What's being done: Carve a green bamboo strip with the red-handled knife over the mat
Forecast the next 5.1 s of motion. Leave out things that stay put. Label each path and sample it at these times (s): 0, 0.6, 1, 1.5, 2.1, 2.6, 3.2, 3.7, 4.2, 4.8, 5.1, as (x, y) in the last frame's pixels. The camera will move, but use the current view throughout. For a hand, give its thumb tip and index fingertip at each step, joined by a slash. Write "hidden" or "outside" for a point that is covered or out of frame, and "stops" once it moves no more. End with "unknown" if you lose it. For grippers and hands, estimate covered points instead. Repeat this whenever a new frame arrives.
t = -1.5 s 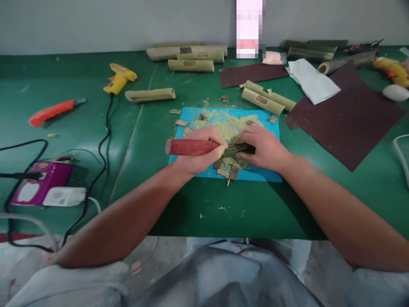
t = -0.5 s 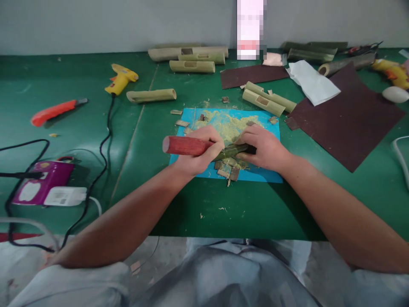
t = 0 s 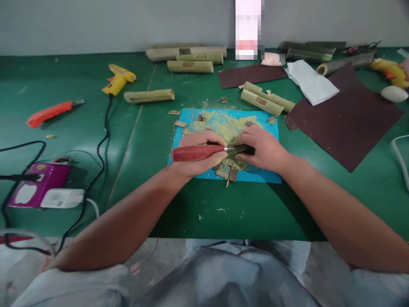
red-handled carving knife: (203, 152) (204, 153) (194, 151) (193, 153) (193, 153) (192, 147) (203, 148) (193, 146) (189, 145) (202, 147) (193, 144)
left hand: (226, 152)/(225, 150) (229, 152)/(230, 152) (222, 149)/(218, 154) (221, 148)/(222, 153) (221, 148)/(219, 154) (220, 143)/(224, 146) (228, 150)/(231, 148) (223, 145)/(223, 151) (218, 142)/(218, 150) (228, 149)/(229, 148) (222, 143)/(221, 151)

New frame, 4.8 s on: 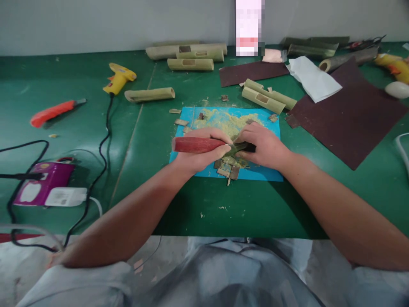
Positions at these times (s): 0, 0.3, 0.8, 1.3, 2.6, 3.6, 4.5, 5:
red-handled carving knife: (203, 145) (194, 142) (190, 141) (187, 139) (186, 139) (188, 138) (185, 140) (196, 145)
left hand: (229, 147)/(230, 146) (224, 141)/(222, 149) (220, 140)/(219, 148) (216, 138)/(218, 146) (216, 136)/(218, 145) (218, 135)/(218, 144) (217, 135)/(218, 145) (224, 143)/(227, 145)

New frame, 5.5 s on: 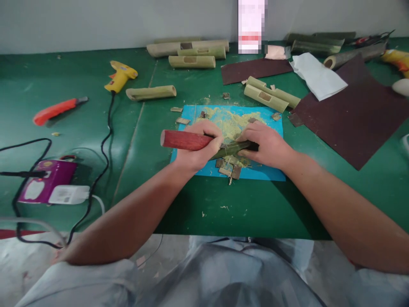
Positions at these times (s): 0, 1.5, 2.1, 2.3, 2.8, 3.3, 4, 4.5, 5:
red-handled carving knife: (192, 141) (191, 141) (190, 142) (190, 141) (188, 140) (190, 139) (189, 139) (186, 135) (185, 135)
left hand: (223, 138)/(220, 145) (226, 141)/(224, 147) (223, 138)/(220, 148) (225, 139)/(222, 147) (223, 137)/(220, 147) (225, 140)/(222, 145) (223, 137)/(220, 147) (213, 133)/(219, 136) (210, 131)/(213, 130)
right hand: (238, 152)/(239, 147) (239, 153)/(239, 147) (239, 153)/(239, 147) (239, 153)/(239, 147) (239, 153)/(239, 147) (239, 153)/(239, 147) (239, 153)/(239, 147) (238, 153)/(236, 144) (238, 158)/(221, 136)

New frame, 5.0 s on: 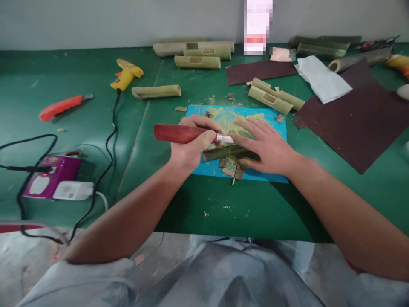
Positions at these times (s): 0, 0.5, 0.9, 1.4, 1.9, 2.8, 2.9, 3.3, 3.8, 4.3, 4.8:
red-handled carving knife: (191, 135) (195, 133) (189, 130) (189, 127) (187, 125) (194, 134) (200, 134) (225, 139) (235, 142) (236, 151) (237, 154)
left hand: (216, 131)/(218, 131) (217, 129)/(220, 139) (212, 123)/(214, 136) (205, 116)/(213, 132) (198, 113)/(210, 125) (217, 142)/(219, 125) (219, 142)/(220, 127) (238, 149)/(236, 131) (235, 146)/(236, 135) (240, 156)/(234, 144) (244, 160)/(236, 150)
right hand: (241, 158)/(226, 137) (239, 162)/(219, 149) (239, 162)/(217, 149) (239, 165)/(219, 154) (271, 120)/(241, 117) (255, 140)/(253, 90) (255, 137)/(250, 93) (281, 114)/(246, 95) (285, 104)/(235, 106) (288, 103)/(234, 105) (301, 95)/(245, 96)

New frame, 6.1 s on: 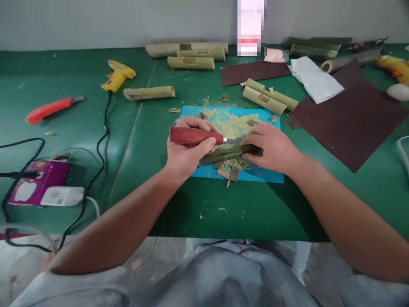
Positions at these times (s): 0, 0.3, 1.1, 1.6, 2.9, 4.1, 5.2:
red-handled carving knife: (200, 137) (198, 140) (202, 147) (203, 145) (193, 149) (203, 143) (203, 141)
left hand: (219, 139)/(207, 131) (217, 143)/(212, 134) (228, 149)/(225, 146) (229, 148)/(229, 146) (220, 145)/(219, 150) (226, 144)/(226, 142) (226, 143)/(227, 142)

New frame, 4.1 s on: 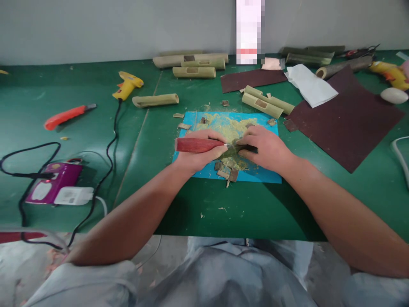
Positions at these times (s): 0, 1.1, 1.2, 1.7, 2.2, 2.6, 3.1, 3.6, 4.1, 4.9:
red-handled carving knife: (204, 145) (203, 144) (204, 144) (203, 144) (193, 142) (191, 141) (193, 141) (193, 140) (195, 142) (198, 141)
left hand: (226, 146)/(225, 144) (226, 145)/(226, 144) (226, 145)/(227, 144) (228, 146)/(227, 145) (222, 142)/(220, 148) (219, 140)/(217, 148) (219, 140)/(218, 144) (219, 139)/(216, 147) (221, 141)/(221, 144) (224, 146)/(225, 145)

